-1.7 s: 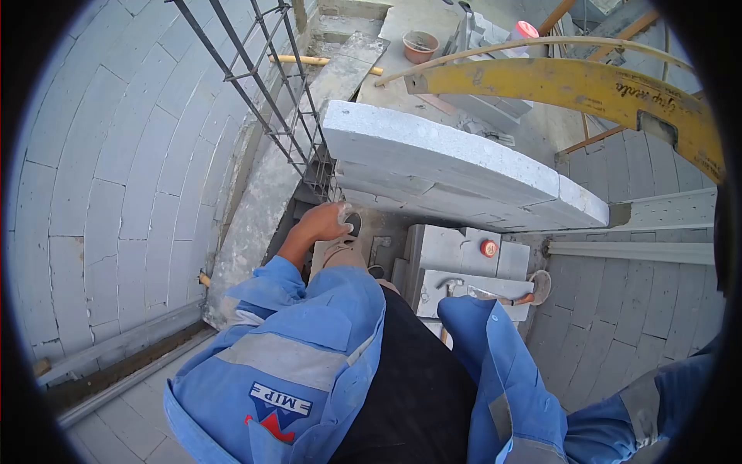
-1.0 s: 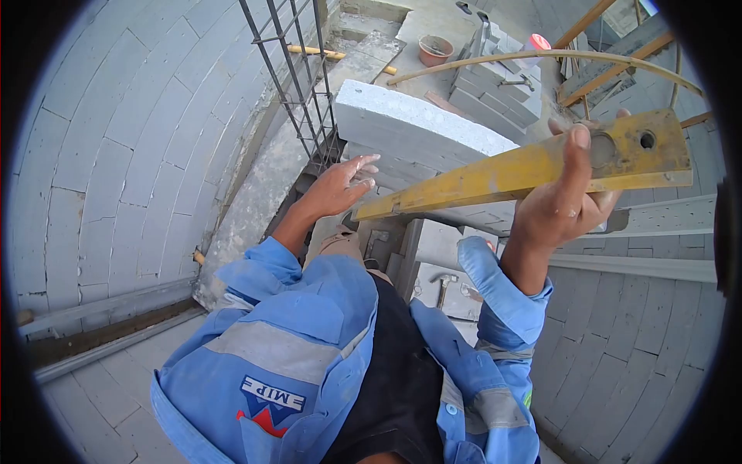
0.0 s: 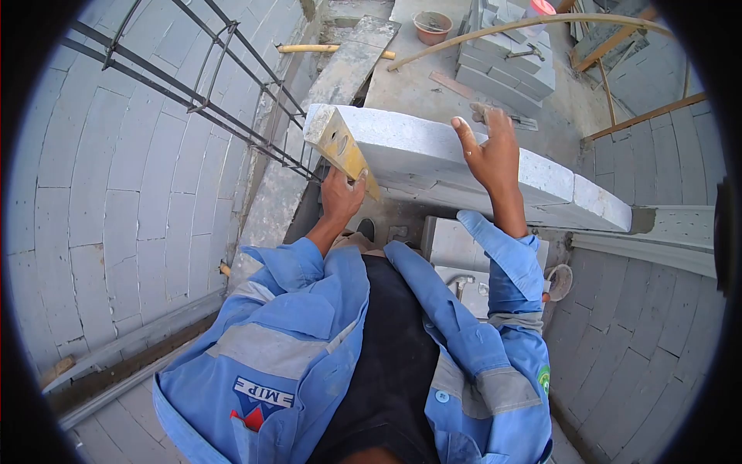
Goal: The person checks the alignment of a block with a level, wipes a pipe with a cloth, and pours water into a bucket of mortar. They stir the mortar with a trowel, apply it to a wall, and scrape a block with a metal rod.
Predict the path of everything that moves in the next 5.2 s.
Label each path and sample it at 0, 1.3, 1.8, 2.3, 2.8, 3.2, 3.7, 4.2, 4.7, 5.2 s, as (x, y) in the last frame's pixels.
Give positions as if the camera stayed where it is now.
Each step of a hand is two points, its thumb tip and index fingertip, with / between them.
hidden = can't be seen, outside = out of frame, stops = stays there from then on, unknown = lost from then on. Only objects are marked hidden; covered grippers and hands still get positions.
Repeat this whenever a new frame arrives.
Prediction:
yellow spirit level: (347, 153) (306, 164) (308, 161) (310, 159) (307, 160) (312, 157) (313, 158) (317, 179) (341, 194) (339, 179)
left hand: (364, 173)/(353, 161) (362, 171)/(356, 172) (363, 169)/(353, 171) (362, 170)/(353, 170) (360, 170)/(349, 170) (362, 167)/(351, 169) (363, 168)/(352, 170) (350, 182)/(344, 183) (353, 198)/(346, 193) (349, 191)/(344, 184)
right hand: (456, 123)/(475, 109) (457, 158)/(463, 130) (456, 158)/(464, 133) (454, 160)/(466, 134) (452, 163)/(465, 137) (453, 162)/(465, 136) (453, 161)/(465, 136) (456, 161)/(467, 135) (463, 153)/(472, 135) (468, 149)/(478, 136)

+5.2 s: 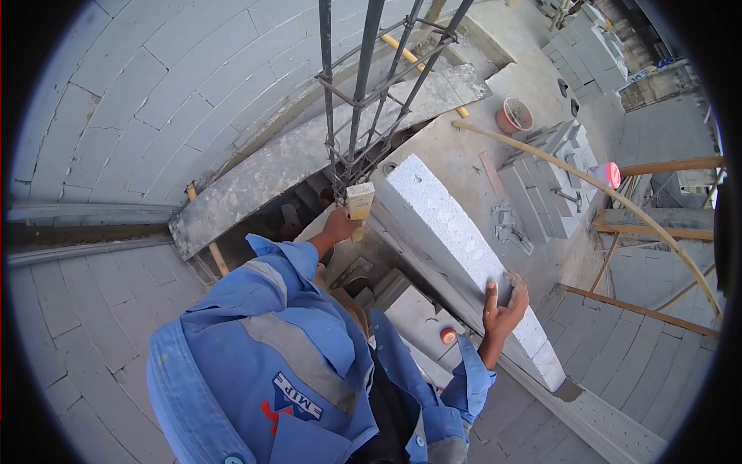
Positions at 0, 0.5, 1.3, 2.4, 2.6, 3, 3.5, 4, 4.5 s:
yellow spirit level: (359, 206) (336, 203) (319, 197) (323, 202) (322, 201) (320, 206) (309, 205) (314, 214) (318, 219)
left hand: (362, 224)/(360, 213) (340, 223)/(341, 212) (317, 221)/(313, 212) (326, 218)/(321, 212) (327, 214)/(323, 208) (324, 219)/(321, 213) (313, 218)/(310, 212) (317, 231)/(316, 220) (318, 240)/(309, 233)

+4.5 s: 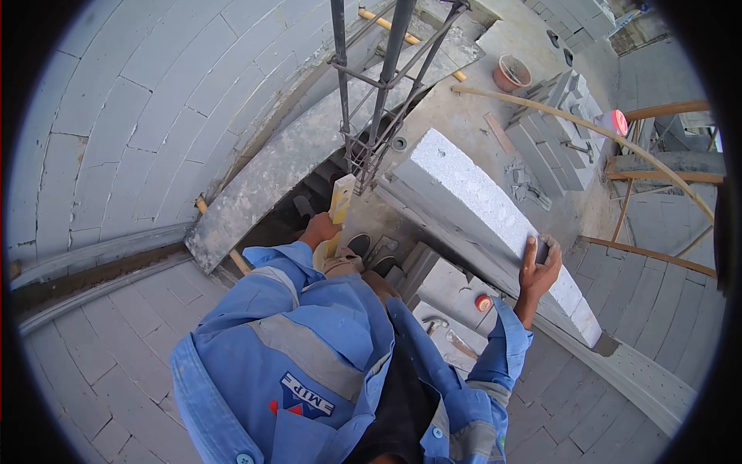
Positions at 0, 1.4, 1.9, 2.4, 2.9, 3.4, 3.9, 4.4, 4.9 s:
yellow spirit level: (339, 206) (344, 247) stops
left hand: (343, 228)/(332, 223) (318, 236)/(319, 235) (364, 259)/(363, 255) (400, 334)/(400, 331) (465, 332)/(466, 328) (451, 343)/(449, 337) (422, 315)/(423, 308) (422, 339)/(419, 330) (399, 317)/(399, 308)
right hand: (534, 238)/(543, 240) (541, 285)/(555, 287) (377, 377)/(368, 379) (368, 396)/(362, 395) (353, 388)/(347, 385) (342, 394)/(337, 389) (314, 367)/(306, 362) (325, 388)/(319, 381) (321, 396)/(315, 391)

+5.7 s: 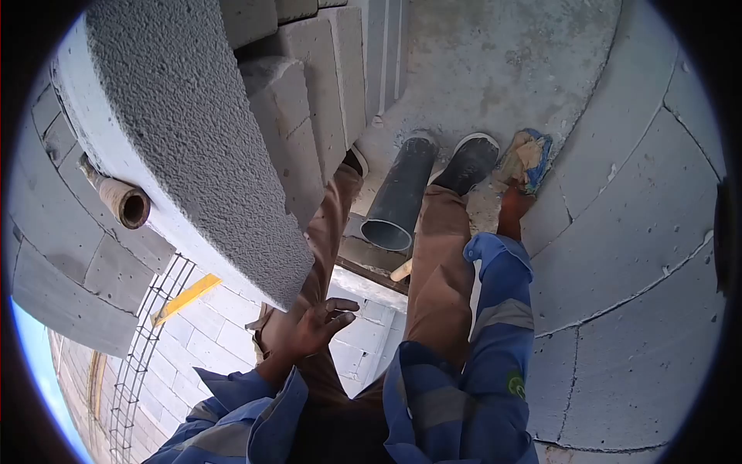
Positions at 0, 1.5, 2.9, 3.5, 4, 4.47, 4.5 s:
crumpled blue and tan rag: (525, 160) (387, 250) (392, 224) (399, 221) (392, 236) stops
left hand: (351, 318)/(352, 308) (374, 273)/(346, 232) (387, 243)/(362, 211) (392, 239)/(361, 202) (387, 238)/(367, 206) (389, 232)/(364, 205) (389, 232)/(364, 206)
right hand: (510, 177)/(529, 196) (380, 263)/(416, 245) (388, 239)/(413, 226) (392, 238)/(421, 217) (397, 200)/(403, 211) (388, 222)/(427, 219) (387, 223)/(427, 218)

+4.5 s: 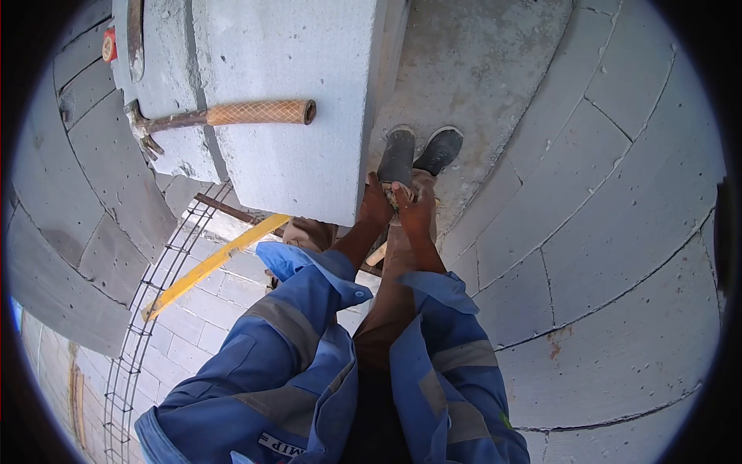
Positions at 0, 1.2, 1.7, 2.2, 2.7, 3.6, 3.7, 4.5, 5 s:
crumpled blue and tan rag: (393, 195) (392, 190) (387, 201) (377, 225) (377, 225) (377, 225) (377, 225) hidden hidden
left hand: (392, 194)/(371, 176) (387, 195)/(371, 171) (371, 204)/(354, 187) (365, 290)/(352, 260) (241, 276)/(237, 265) (259, 283)/(272, 250) (264, 275)/(275, 243) unknown
right hand: (394, 184)/(417, 185) (389, 187)/(407, 188) (393, 198)/(414, 179) (496, 256)/(517, 242) (523, 243)/(539, 220) unknown

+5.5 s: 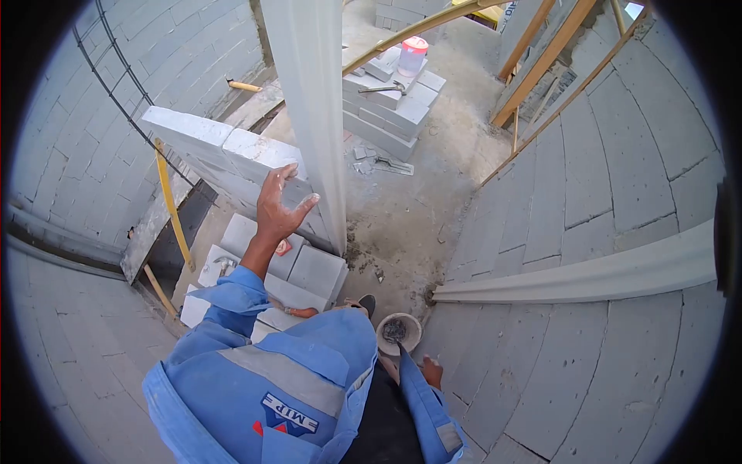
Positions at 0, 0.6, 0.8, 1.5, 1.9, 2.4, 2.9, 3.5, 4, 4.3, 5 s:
grey mortar bucket with trowel: hidden (275, 180) (275, 180) (275, 180) (275, 180) (274, 179) (274, 152) (329, 110) (359, 87) (361, 82) (353, 101)
water jug with pink lid: (412, 57) (412, 57) (412, 57) (412, 57) (412, 57) (412, 57) (412, 57) (412, 54) (427, 66) (426, 83) (384, 97)
left hand: (314, 194)/(294, 163) (286, 249)/(290, 257) (325, 267)/(324, 276) (370, 167)/(365, 175) (332, 182)/(332, 188) (280, 196)/(285, 215) (269, 168)/(272, 175) (300, 121)/(305, 126) (346, 106)/(351, 109) (357, 95)/(362, 99) (371, 104)/(374, 108)
right hand: (425, 353)/(423, 358) (454, 260)/(453, 273) (453, 227)/(454, 234) (463, 178)/(464, 178) (420, 141)/(425, 145) (341, 126)/(347, 131) (380, 110)/(386, 115) (417, 47)/(409, 58) (433, 62)/(429, 73) (435, 74)/(438, 84) (386, 84)/(407, 90)

